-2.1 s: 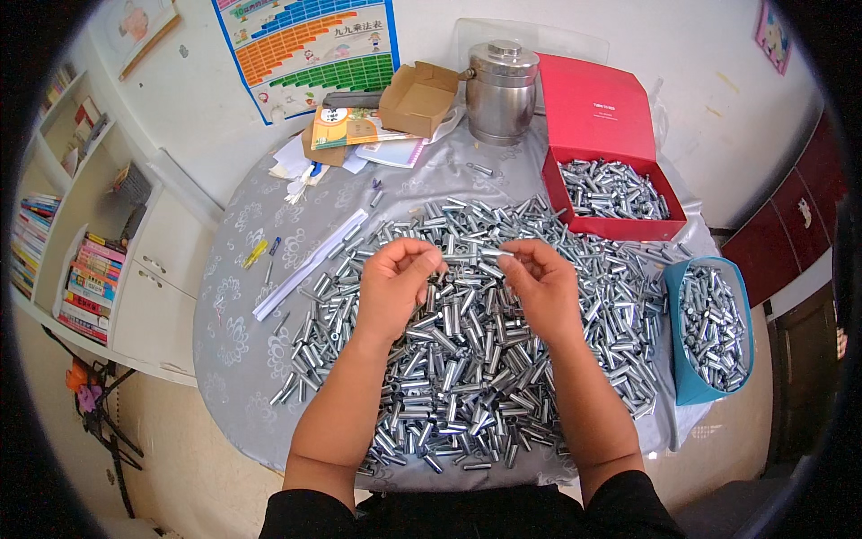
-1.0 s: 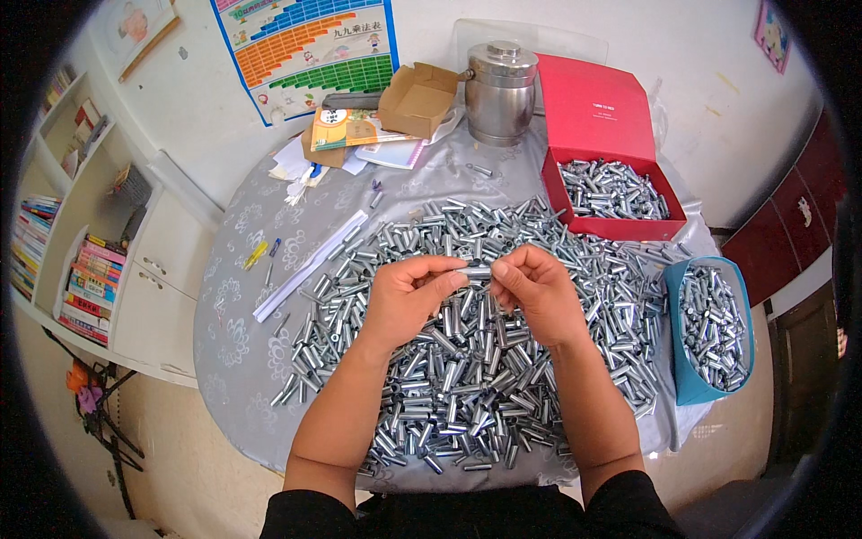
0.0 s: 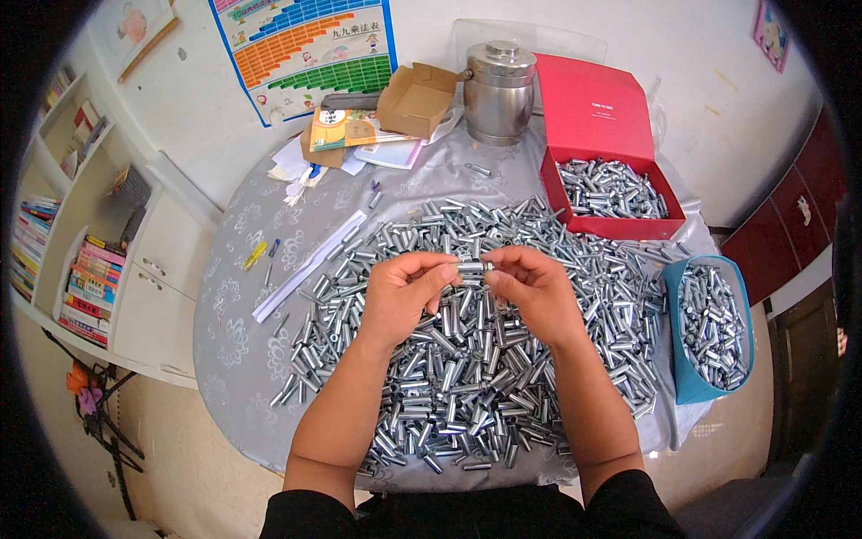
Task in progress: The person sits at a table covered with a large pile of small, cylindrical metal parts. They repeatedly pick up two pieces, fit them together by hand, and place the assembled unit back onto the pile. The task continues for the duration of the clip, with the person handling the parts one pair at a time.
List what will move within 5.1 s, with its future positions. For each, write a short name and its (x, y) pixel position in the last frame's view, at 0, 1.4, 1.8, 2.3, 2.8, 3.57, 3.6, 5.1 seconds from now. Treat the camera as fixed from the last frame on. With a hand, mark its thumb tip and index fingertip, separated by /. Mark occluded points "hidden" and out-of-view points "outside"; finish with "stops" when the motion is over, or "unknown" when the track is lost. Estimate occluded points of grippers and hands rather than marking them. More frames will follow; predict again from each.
left hand: (450, 269)/(455, 261) (447, 265)/(452, 257) (450, 269)/(455, 260) (454, 273)/(456, 266) (422, 252)/(424, 243) (456, 279)/(460, 264) (455, 278)/(458, 264) (451, 269)/(456, 262)
right hand: (489, 275)/(486, 261) (498, 262)/(499, 238) (490, 272)/(492, 255) (484, 275)/(481, 262) (465, 315)/(457, 294) (483, 273)/(491, 273) (482, 273)/(490, 273) (485, 277)/(482, 261)

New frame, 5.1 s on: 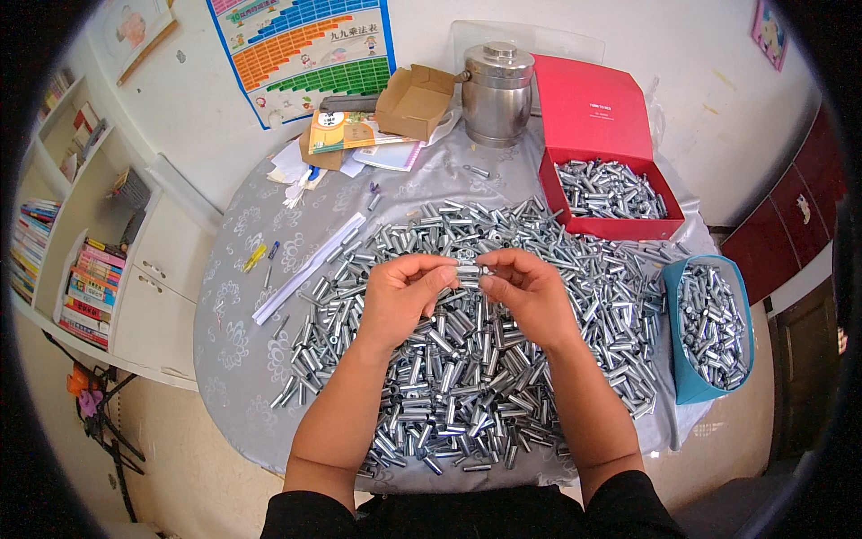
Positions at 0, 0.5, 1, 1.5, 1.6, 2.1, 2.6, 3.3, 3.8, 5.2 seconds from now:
silver cylindrical metal part: hidden hidden hidden hidden hidden hidden hidden hidden (447, 307) (470, 270)
left hand: (449, 271)/(454, 263) (447, 271)/(452, 262) (448, 270)/(453, 261) (435, 256)/(438, 278) (439, 258)/(441, 276) (445, 267)/(450, 265) (443, 266)/(447, 262) (405, 246)/(409, 236) (397, 243)/(402, 235) (450, 272)/(454, 264)
right hand: (483, 279)/(480, 263) (486, 273)/(482, 261) (486, 272)/(484, 259) (492, 272)/(493, 245) (487, 272)/(489, 242) (481, 284)/(481, 264) (487, 273)/(491, 249) (469, 303)/(458, 289) (466, 308)/(464, 293) (489, 276)/(486, 260)

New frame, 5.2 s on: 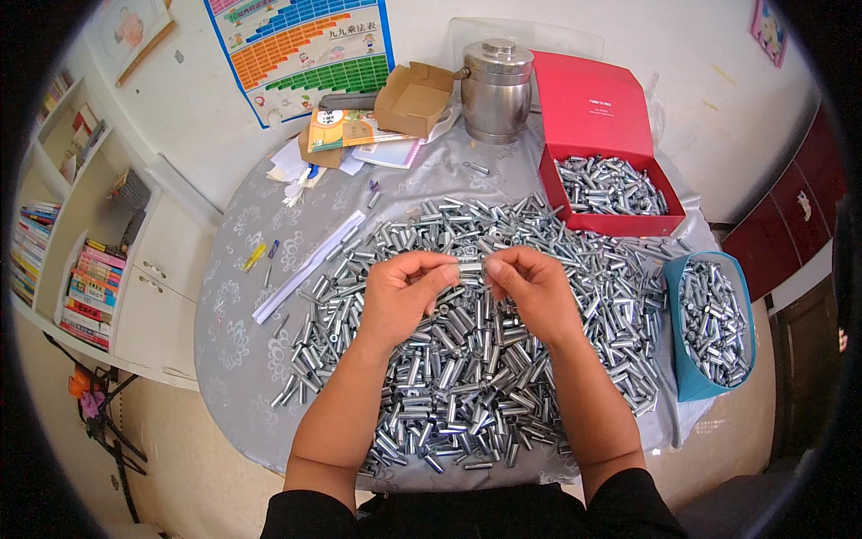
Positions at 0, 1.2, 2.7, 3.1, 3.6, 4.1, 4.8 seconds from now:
silver cylindrical metal part: hidden hidden hidden hidden (487, 258) (466, 265) (470, 270)
left hand: (450, 270)/(453, 261) (445, 265)/(449, 260) (421, 251)/(422, 238) (422, 251)/(426, 243) (461, 285)/(463, 256) (447, 266)/(450, 263) (450, 268)/(453, 265)
right hand: (489, 273)/(486, 257) (497, 264)/(497, 242) (511, 305)/(507, 290) (515, 317)/(511, 304) (513, 250)/(505, 253) (490, 264)/(486, 260) (483, 279)/(480, 269)

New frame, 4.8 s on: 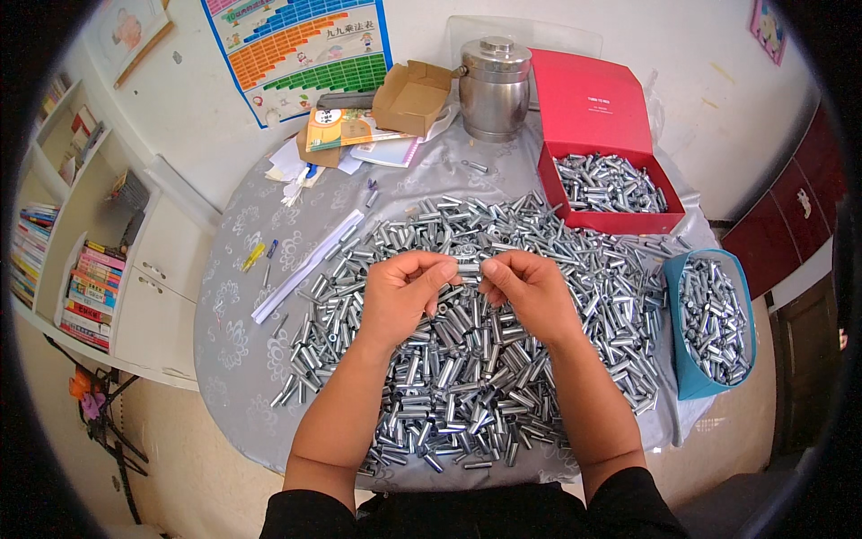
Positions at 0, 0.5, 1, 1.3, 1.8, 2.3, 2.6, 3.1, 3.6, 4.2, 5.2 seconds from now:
silver cylindrical metal part: hidden hidden hidden hidden hidden hidden hidden hidden hidden (486, 278) (468, 266)
right hand: (482, 277)/(480, 268) (482, 279)/(478, 265) (486, 271)/(480, 261) (484, 274)/(480, 258) (481, 281)/(477, 259) (489, 272)/(489, 251) (478, 283)/(479, 260) (483, 274)/(481, 264) (493, 294)/(504, 291) (494, 272)/(496, 263) (487, 271)/(482, 256)

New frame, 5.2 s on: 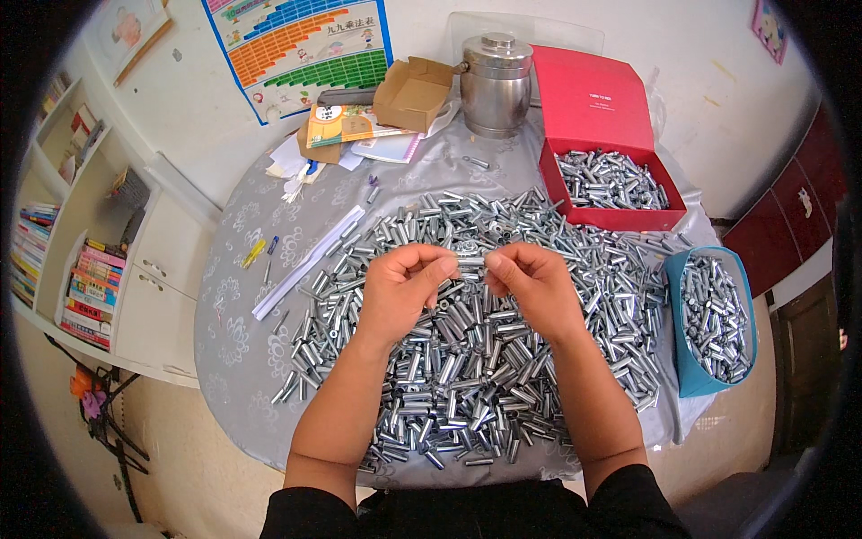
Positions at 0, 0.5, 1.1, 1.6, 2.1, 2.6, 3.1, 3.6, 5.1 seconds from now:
silver cylindrical metal part: hidden hidden hidden hidden hidden hidden hidden (501, 309) (470, 265)
left hand: (449, 261)/(451, 256) (449, 261)/(453, 256) (451, 261)/(453, 255) (448, 257)/(451, 255) (452, 263)/(457, 255) (450, 263)/(455, 254) (426, 248)/(427, 231) (437, 257)/(439, 244) (449, 256)/(453, 277)
right hand: (489, 266)/(483, 252) (488, 266)/(485, 254) (490, 260)/(486, 247) (495, 263)/(493, 243) (486, 275)/(486, 258) (490, 272)/(485, 259) (517, 262)/(519, 248) (515, 309)/(518, 296) (492, 269)/(488, 257)

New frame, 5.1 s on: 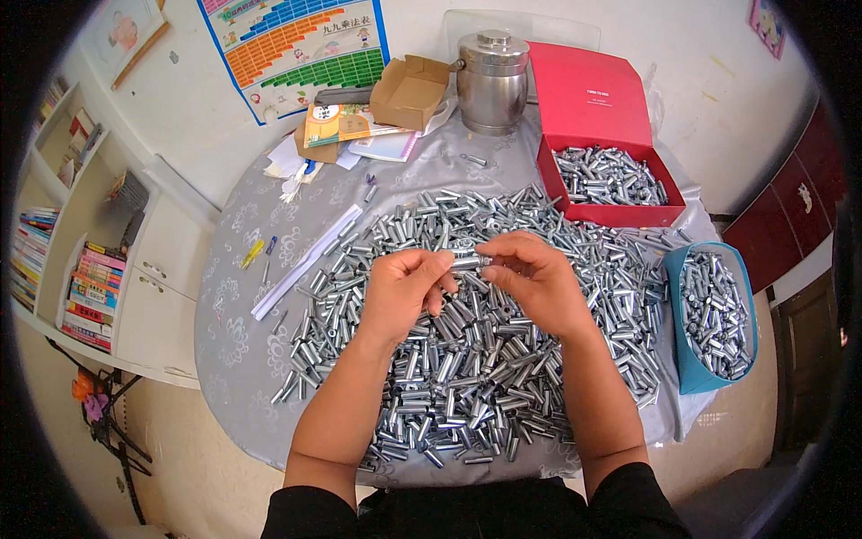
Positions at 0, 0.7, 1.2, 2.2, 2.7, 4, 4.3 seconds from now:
left hand: (445, 254)/(449, 275) (451, 257)/(454, 268) (452, 258)/(456, 270) (445, 249)/(450, 271) (437, 244)/(444, 274) (424, 241)/(422, 220) (424, 241)/(427, 225)
right hand: (488, 267)/(484, 254) (488, 261)/(485, 256) (489, 264)/(484, 259) (489, 269)/(488, 255) (483, 275)/(480, 253) (492, 339)/(491, 314) (496, 324)/(490, 306)

